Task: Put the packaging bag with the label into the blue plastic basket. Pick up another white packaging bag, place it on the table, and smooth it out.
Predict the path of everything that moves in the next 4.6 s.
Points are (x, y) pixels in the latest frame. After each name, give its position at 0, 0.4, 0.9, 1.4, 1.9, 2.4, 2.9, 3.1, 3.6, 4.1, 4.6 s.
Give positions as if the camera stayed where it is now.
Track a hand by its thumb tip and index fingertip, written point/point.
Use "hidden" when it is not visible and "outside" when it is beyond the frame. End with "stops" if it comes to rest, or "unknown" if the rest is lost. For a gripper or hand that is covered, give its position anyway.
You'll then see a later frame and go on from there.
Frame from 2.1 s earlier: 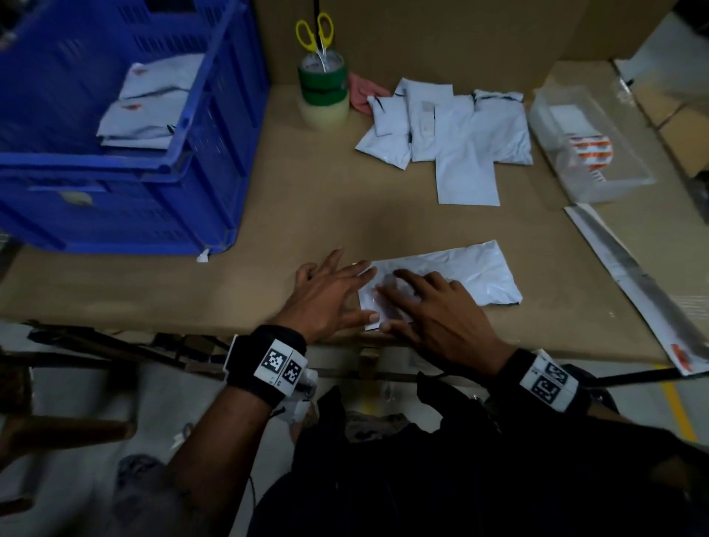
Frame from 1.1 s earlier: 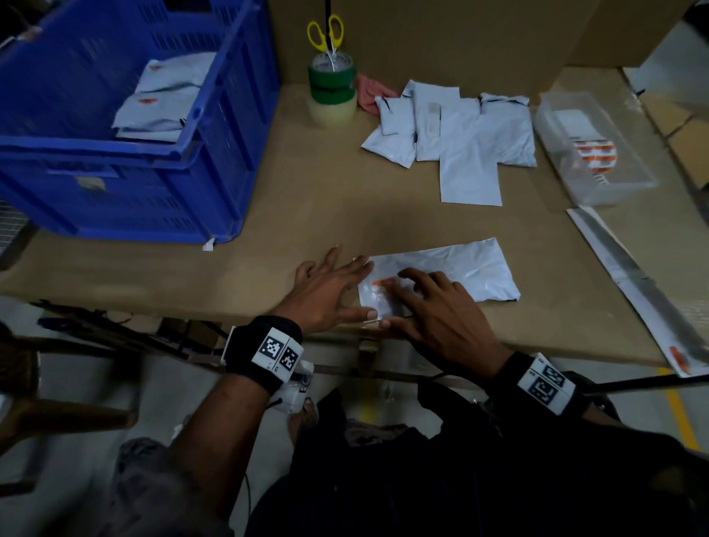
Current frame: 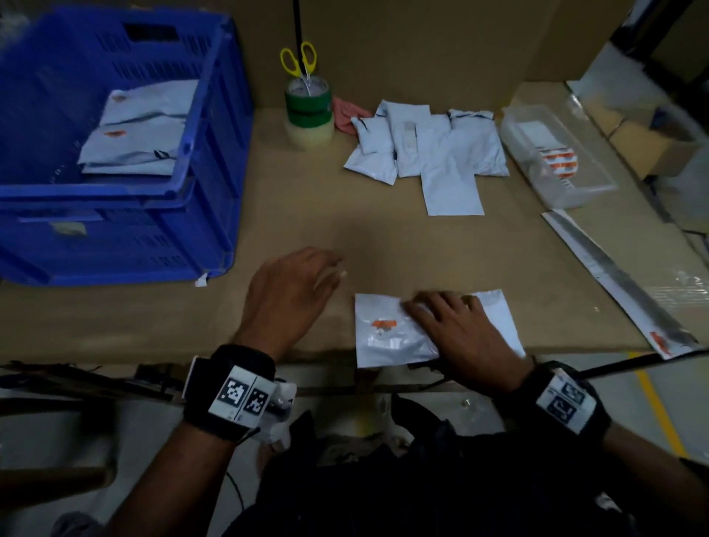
white packaging bag: (434, 328) (275, 232) (79, 45) (141, 93) (127, 92) (153, 96) stops
white packaging bag: (451, 172) (451, 172) (451, 172) (451, 172) (451, 172) (451, 172) (451, 172) (449, 168) (435, 148) (470, 117) (421, 231)
left hand: (339, 270)/(340, 255) (113, 155)/(124, 146) outside outside outside (110, 163)/(109, 153) (356, 245)/(362, 232) (375, 271)/(364, 236) (379, 271)/(366, 236) (375, 271)/(363, 237) (365, 265)/(363, 235)
right hand: (420, 364)/(409, 308) (264, 256)/(250, 206) (82, 69)/(95, 53) (132, 172)/(135, 124) (94, 104)/(98, 71) (187, 182)/(185, 153) (418, 204)/(436, 177) (427, 173)/(473, 150) (431, 184)/(458, 171) (477, 125)/(488, 124) (441, 266)/(434, 245)

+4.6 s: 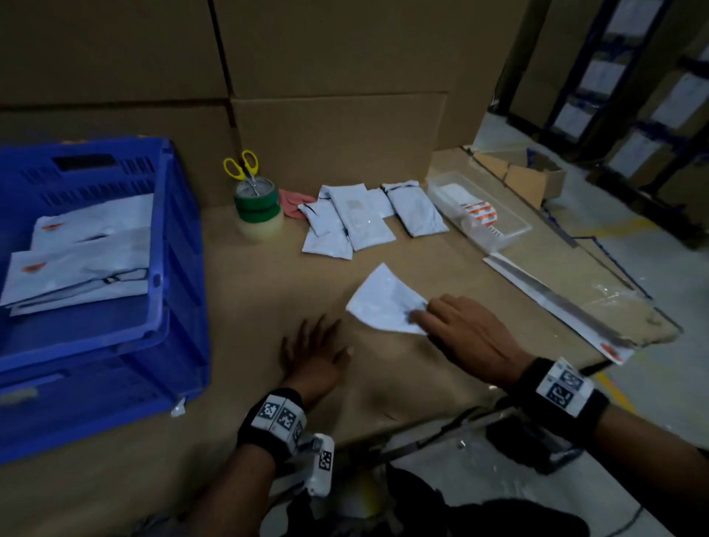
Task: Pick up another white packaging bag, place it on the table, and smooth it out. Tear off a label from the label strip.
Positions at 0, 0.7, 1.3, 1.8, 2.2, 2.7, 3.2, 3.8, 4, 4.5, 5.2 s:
white packaging bag: (397, 304) (440, 326) (425, 326) (423, 333) (417, 334) (414, 338) (413, 341) (413, 343) (410, 345) (420, 340) (423, 342)
left hand: (349, 346)/(339, 316) (393, 332)/(402, 312) (403, 359)/(386, 324) (395, 358)/(378, 326) (395, 370)/(374, 330) (386, 367)/(372, 329) (384, 376)/(358, 329) (384, 375)/(359, 328) (385, 376)/(359, 328) (408, 314)/(383, 286) (450, 254)/(444, 250)
right hand: (424, 334)/(411, 315) (433, 353)/(423, 340) (424, 354)/(413, 320) (409, 358)/(398, 331) (408, 354)/(401, 324) (400, 352)/(397, 322) (402, 371)/(394, 340) (405, 360)/(398, 327) (417, 354)/(417, 322) (489, 208)/(491, 196) (509, 209)/(512, 203)

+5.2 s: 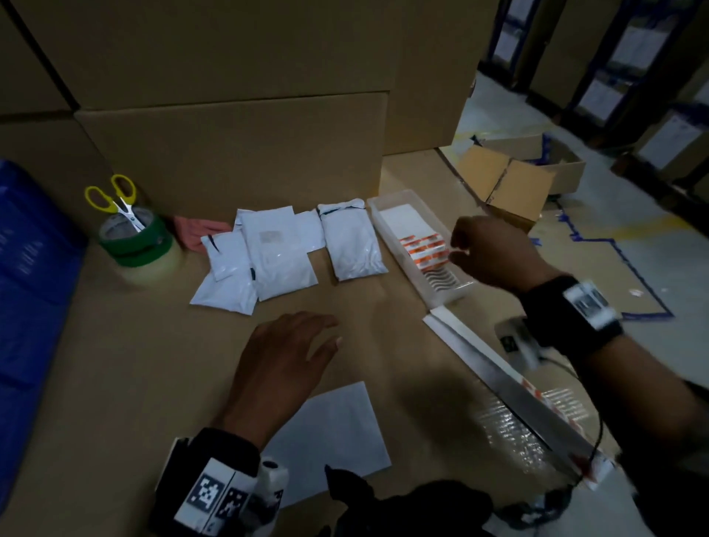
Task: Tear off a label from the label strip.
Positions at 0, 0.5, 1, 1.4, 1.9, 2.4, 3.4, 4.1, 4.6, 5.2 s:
strip of orange labels: (515, 393) (496, 376) (489, 384) (346, 448) (236, 446) (200, 460) (105, 524) outside outside outside
small orange barcode label: hidden hidden hidden (363, 510) (255, 460) (238, 463) (124, 523) outside outside outside
left hand: (338, 341)/(339, 329) (371, 381)/(375, 369) (340, 436)/(344, 422) (327, 439)/(296, 419) (219, 404)/(200, 392) (189, 429)/(200, 367) outside/(85, 527) outside/(131, 504) outside/(122, 511) (133, 527)/(119, 512)
right hand: (451, 259)/(456, 251) (481, 377)/(497, 357) (483, 384)/(497, 389) (332, 432)/(356, 426) (288, 450)/(299, 416) (268, 432)/(258, 419) (141, 506)/(139, 494) outside (142, 527)/(159, 511) (152, 516)/(160, 522)

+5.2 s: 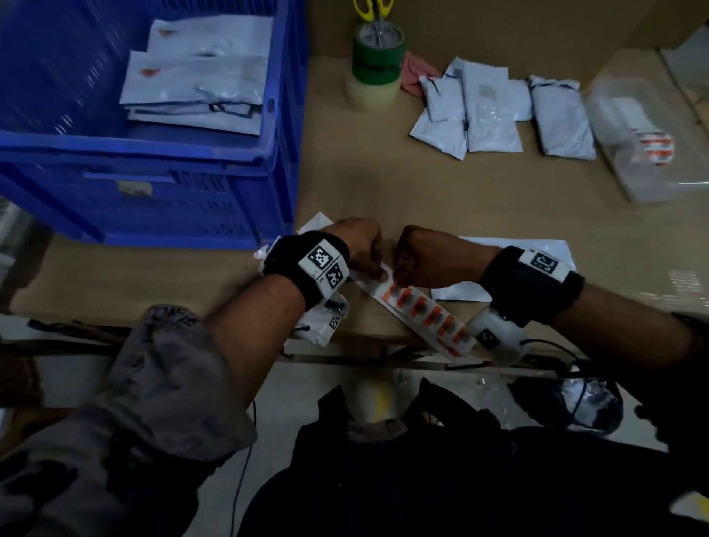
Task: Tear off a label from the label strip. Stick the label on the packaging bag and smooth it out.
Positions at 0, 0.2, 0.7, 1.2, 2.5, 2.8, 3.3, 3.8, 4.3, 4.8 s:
strip of orange labels: (382, 286) (382, 286) (383, 288) (382, 287) (386, 287) (385, 283) (382, 286) (519, 233) (669, 246) (678, 239)
small orange barcode label: (391, 291) (391, 292) (391, 292) (391, 291) (398, 265) (425, 238) (461, 273) (698, 246) outside outside
left hand: (384, 278)/(374, 265) (386, 277)/(373, 263) (390, 273)/(372, 264) (393, 276)/(372, 263) (389, 276)/(373, 267) (388, 278)/(375, 261) (378, 287)/(380, 261) (519, 216)/(516, 217) (689, 226)/(683, 230) (629, 213)/(638, 201)
right hand: (402, 274)/(413, 278) (398, 277)/(421, 279) (403, 287)/(406, 281) (406, 288)/(405, 282) (400, 257)/(402, 264) (444, 243)/(446, 244) (469, 280)/(482, 280) outside outside outside

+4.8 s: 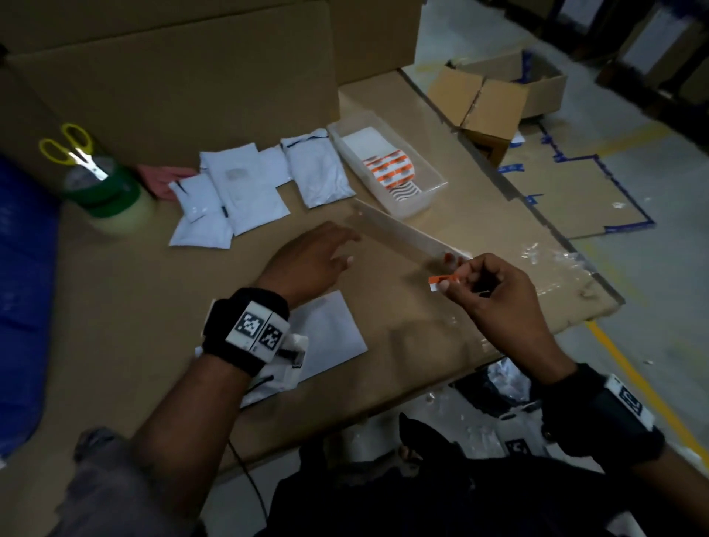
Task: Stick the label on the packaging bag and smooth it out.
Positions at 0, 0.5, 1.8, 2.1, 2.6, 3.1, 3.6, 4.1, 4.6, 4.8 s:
white packaging bag: (305, 341) (289, 350) (299, 351) (298, 350) (300, 348) stops
small orange barcode label: (441, 282) (286, 349) (211, 390) (217, 389) (215, 392) (222, 385) stops
left hand: (346, 259)/(355, 241) (209, 356)/(218, 344) (197, 399)/(195, 376) (197, 398)/(194, 376) (208, 394)/(197, 375) (211, 402)/(197, 374) (217, 408)/(212, 365) (213, 421)/(213, 364) stops
right hand: (437, 284)/(456, 286) (291, 350)/(300, 338) (214, 385)/(220, 387) (220, 383)/(226, 383) (217, 387)/(233, 364) (250, 358)/(255, 363) (261, 406)/(241, 371) (246, 431)/(227, 396) (240, 430)/(231, 403) (263, 415)/(249, 380)

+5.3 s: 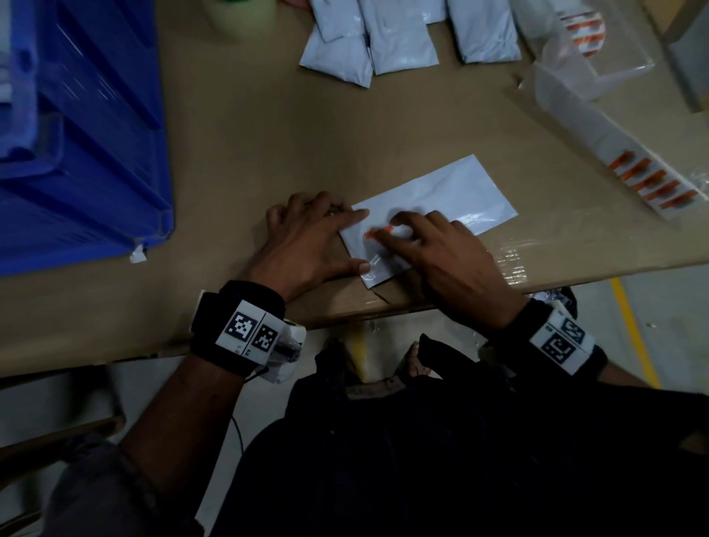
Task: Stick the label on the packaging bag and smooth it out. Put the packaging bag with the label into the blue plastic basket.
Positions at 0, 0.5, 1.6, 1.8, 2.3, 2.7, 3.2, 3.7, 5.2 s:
white packaging bag: (427, 217) (428, 216) (425, 220) (431, 218) (430, 216) (429, 216) (431, 220) (447, 267) outside
small orange barcode label: (380, 233) (379, 235) (378, 235) (379, 233) (378, 235) (378, 233) (379, 235) (395, 277) hidden
left hand: (368, 265)/(363, 210) (368, 262)/(358, 202) (366, 266)/(357, 206) (374, 244)/(361, 210) (378, 268)/(352, 214) (379, 268)/(352, 213) (380, 270)/(354, 212) (345, 263)/(340, 224) outside
right hand: (419, 260)/(385, 229) (425, 261)/(392, 223) (408, 210)/(411, 194) (410, 225)/(389, 212) (407, 249)/(391, 205) (409, 264)/(384, 225) (404, 235)/(399, 189) (455, 323)/(431, 243) outside

